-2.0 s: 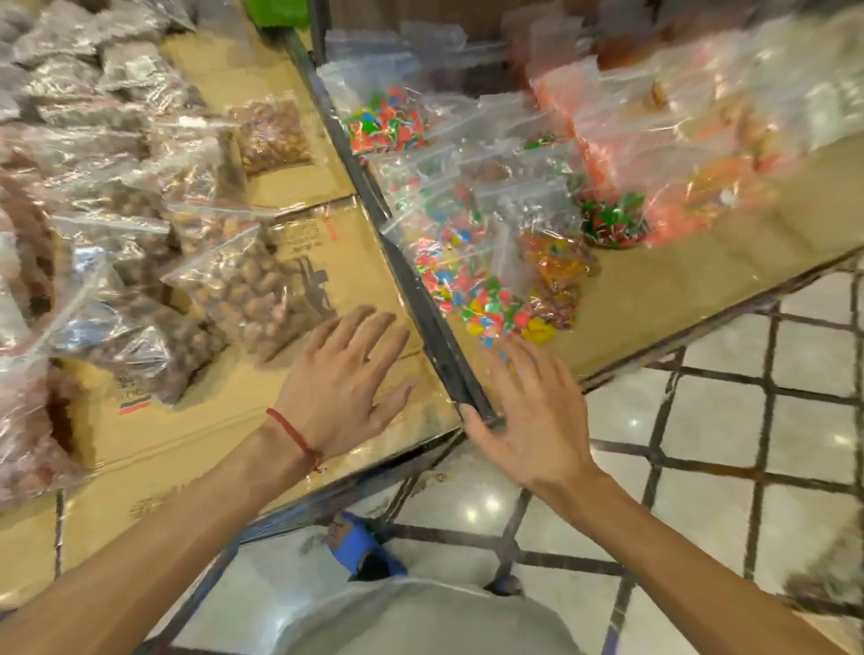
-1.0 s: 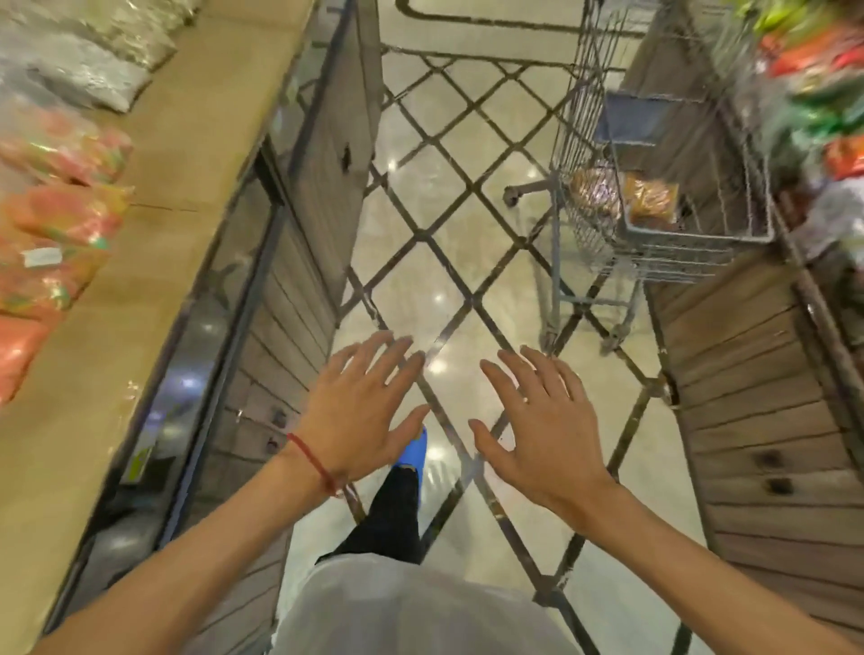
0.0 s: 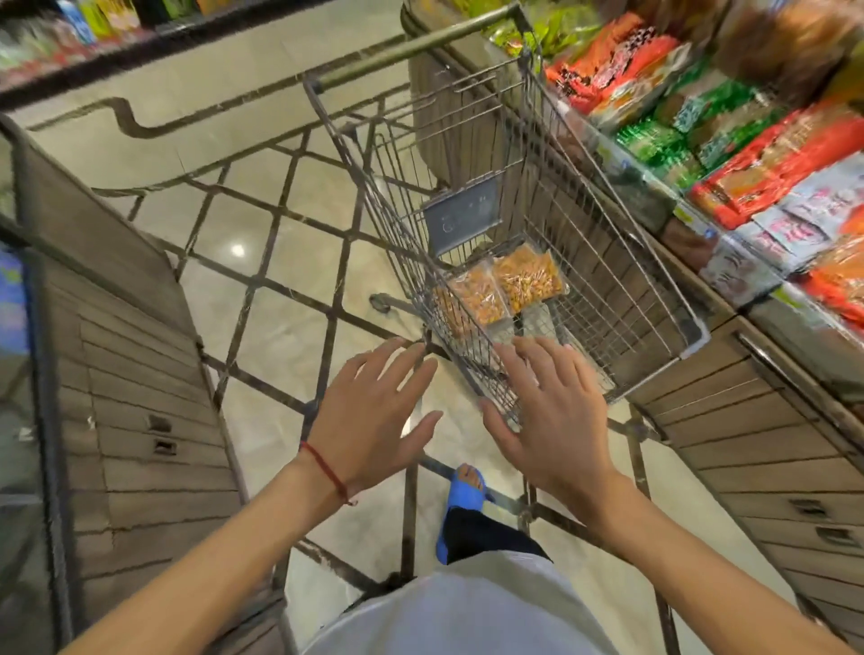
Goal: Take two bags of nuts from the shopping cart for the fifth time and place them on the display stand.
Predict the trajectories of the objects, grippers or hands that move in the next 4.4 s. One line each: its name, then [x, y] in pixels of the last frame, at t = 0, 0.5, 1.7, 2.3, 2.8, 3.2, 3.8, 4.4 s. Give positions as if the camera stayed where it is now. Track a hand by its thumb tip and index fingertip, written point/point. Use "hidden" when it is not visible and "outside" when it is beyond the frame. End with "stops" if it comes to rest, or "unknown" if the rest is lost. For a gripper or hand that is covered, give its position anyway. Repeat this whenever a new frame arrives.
clear zip bag of almonds: [528, 277] [528, 277] [528, 277] [529, 273] [532, 272] [532, 280] [543, 317] [538, 329]
left hand: [433, 413]/[423, 365] [468, 226]/[473, 202] [494, 238]/[498, 234] [491, 241]/[492, 240] [484, 244]/[486, 242] [487, 249]/[486, 248] [480, 305]/[471, 290] [485, 312]/[476, 299]
right hand: [489, 394]/[508, 348] [511, 242]/[538, 223] [529, 264]/[539, 274] [522, 274]/[528, 284] [522, 266]/[523, 278] [533, 275]/[526, 280] [542, 314]/[540, 320] [538, 318]/[536, 338]

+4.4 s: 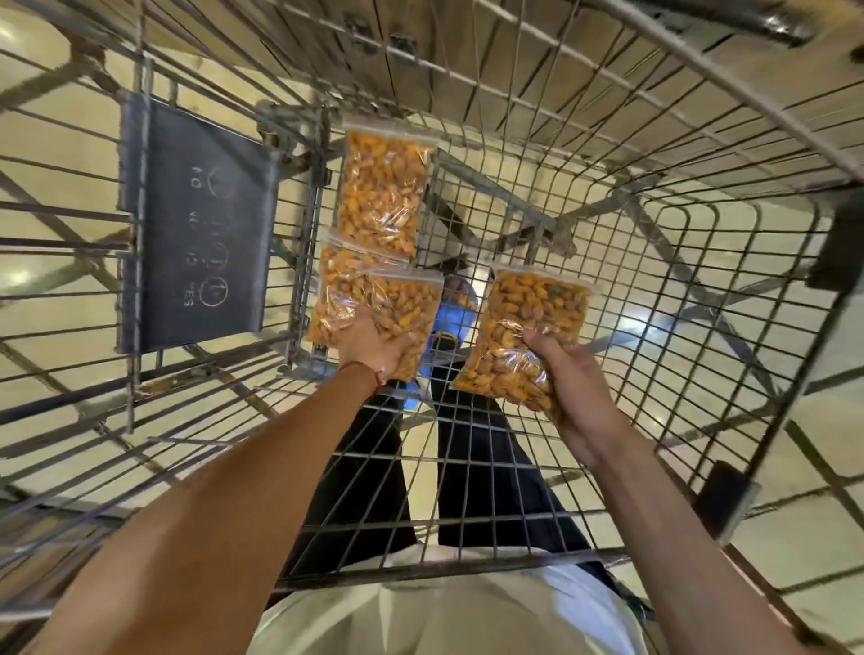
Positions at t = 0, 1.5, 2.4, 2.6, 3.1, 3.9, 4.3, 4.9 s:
clear zip bag of almonds: [527, 335] outside outside outside outside outside outside outside
clear zip bag of almonds: [400, 319] outside outside outside outside outside outside outside
left hand: [415, 336]/[381, 324] outside outside outside outside outside outside outside
right hand: [521, 333]/[525, 331] outside outside outside outside outside outside outside

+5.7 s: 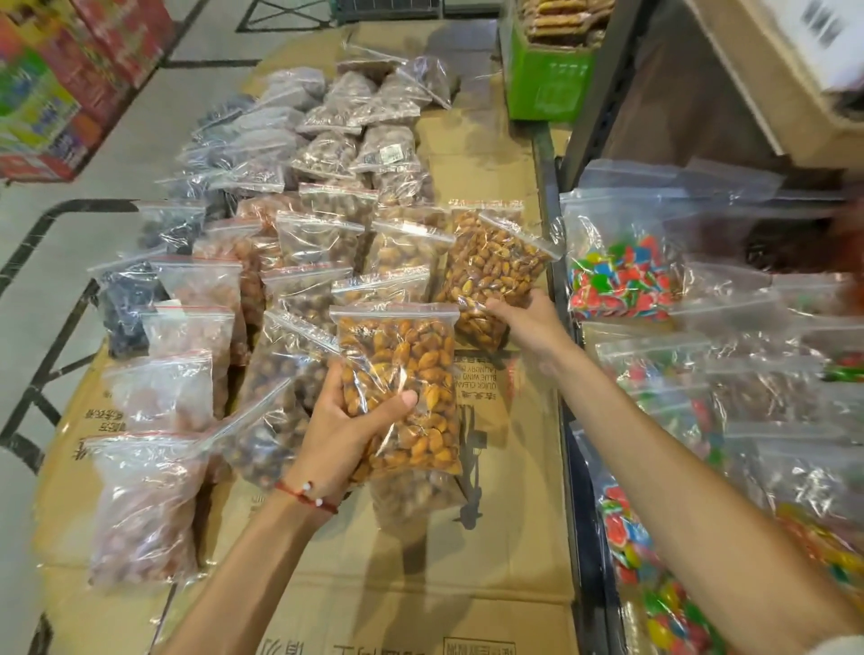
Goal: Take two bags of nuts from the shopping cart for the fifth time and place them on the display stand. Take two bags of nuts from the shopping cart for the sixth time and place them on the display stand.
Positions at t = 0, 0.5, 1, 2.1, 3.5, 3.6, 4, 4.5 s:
clear zip bag of almonds: [493, 274] [506, 258] [506, 258] [506, 258] hidden hidden hidden hidden
clear zip bag of almonds: [398, 389] [482, 391] [505, 332] [530, 368] hidden hidden hidden hidden
left hand: [418, 398]/[389, 351] [504, 405]/[468, 368] [530, 343]/[486, 324] [542, 473]/[524, 410] outside outside unknown
right hand: [479, 297]/[507, 292] [580, 414]/[580, 367] [623, 467]/[628, 411] [624, 479]/[624, 428] outside outside unknown

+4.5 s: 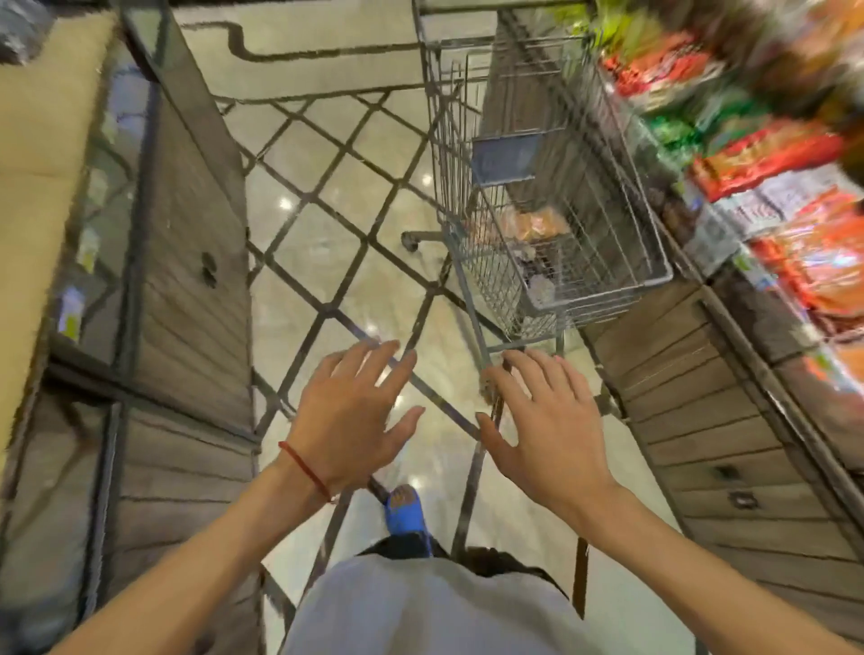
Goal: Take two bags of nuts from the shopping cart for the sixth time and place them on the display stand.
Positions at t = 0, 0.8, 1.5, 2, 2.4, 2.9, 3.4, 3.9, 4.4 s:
left hand: [413, 411]/[401, 363] [484, 137]/[490, 119] [526, 114]/[541, 111] [522, 160]/[531, 161] [513, 178]/[520, 179] [508, 177]/[514, 178] [506, 176]/[512, 176] [506, 186]/[510, 188] [500, 217]/[495, 214]
right hand: [486, 415]/[499, 374] [527, 154]/[545, 150] [548, 126]/[565, 133] [537, 183]/[551, 192] [537, 216]/[532, 222] [536, 220]/[540, 222] [531, 203]/[533, 212] [557, 213]/[549, 212] [531, 216]/[528, 234]

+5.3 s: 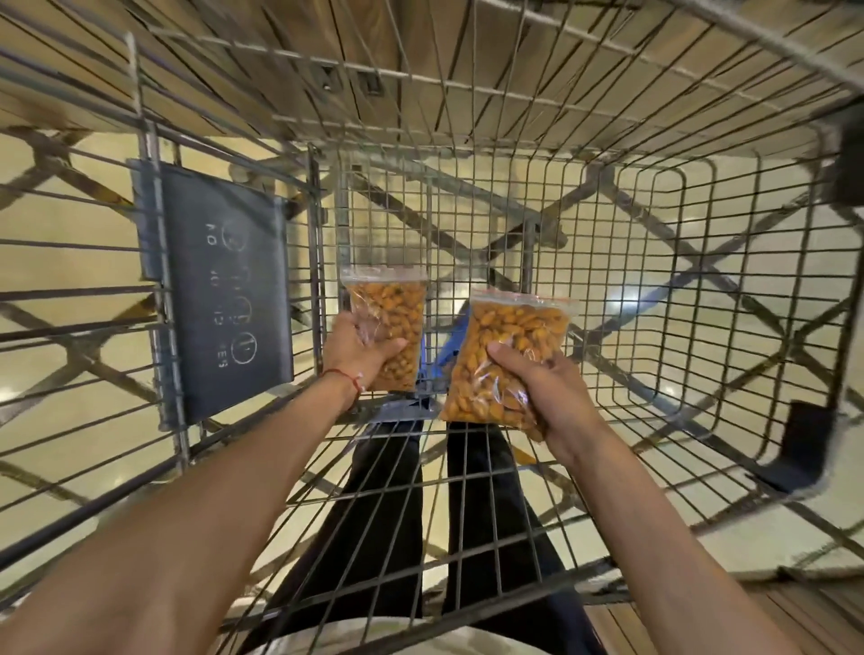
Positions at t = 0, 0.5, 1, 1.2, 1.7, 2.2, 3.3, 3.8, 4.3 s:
clear zip bag of almonds: [506, 362] [656, 428] outside outside outside outside outside outside outside
clear zip bag of almonds: [385, 328] [431, 345] [770, 555] outside outside outside outside outside outside
left hand: [403, 345]/[369, 325] [470, 378]/[431, 333] outside outside outside outside outside outside outside
right hand: [489, 349]/[497, 338] [630, 411]/[619, 377] outside outside outside outside outside outside outside

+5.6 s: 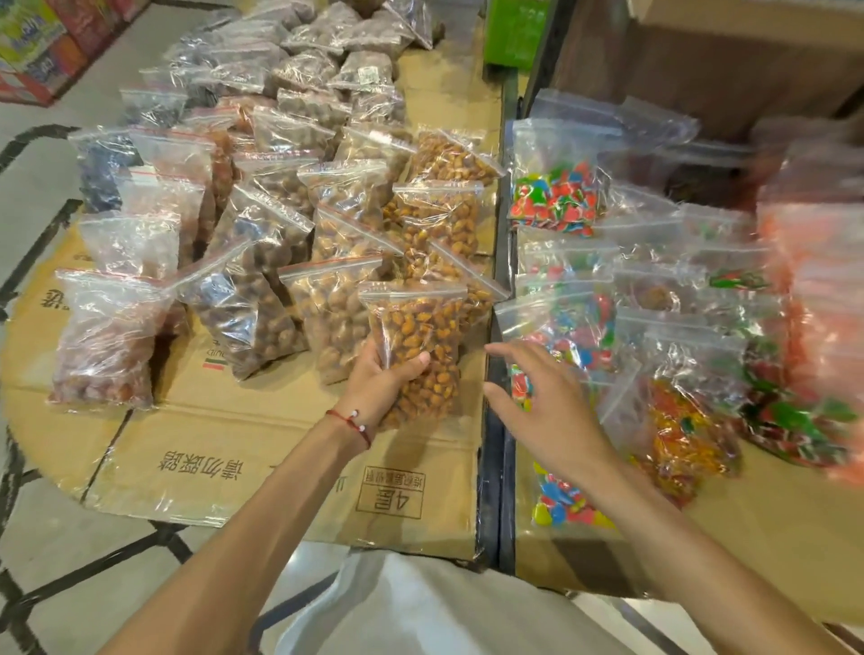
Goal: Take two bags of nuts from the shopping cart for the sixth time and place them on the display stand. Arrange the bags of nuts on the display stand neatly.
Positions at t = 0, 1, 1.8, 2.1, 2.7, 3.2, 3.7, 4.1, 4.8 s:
left hand: [428, 361]/[413, 335] [447, 363]/[393, 333] [392, 421]/[374, 368] [275, 433]/[272, 371] [160, 337]/[166, 272] [192, 189]/[192, 144] [250, 130]/[245, 103] [277, 146]/[265, 135] [277, 143]/[271, 122]
right hand: [487, 385]/[483, 349] [534, 419]/[530, 376] [480, 409]/[489, 365] [366, 436]/[389, 389] [233, 341]/[268, 298] [252, 194]/[290, 163] [264, 123]/[299, 102] [288, 131]/[308, 146] [296, 137]/[318, 148]

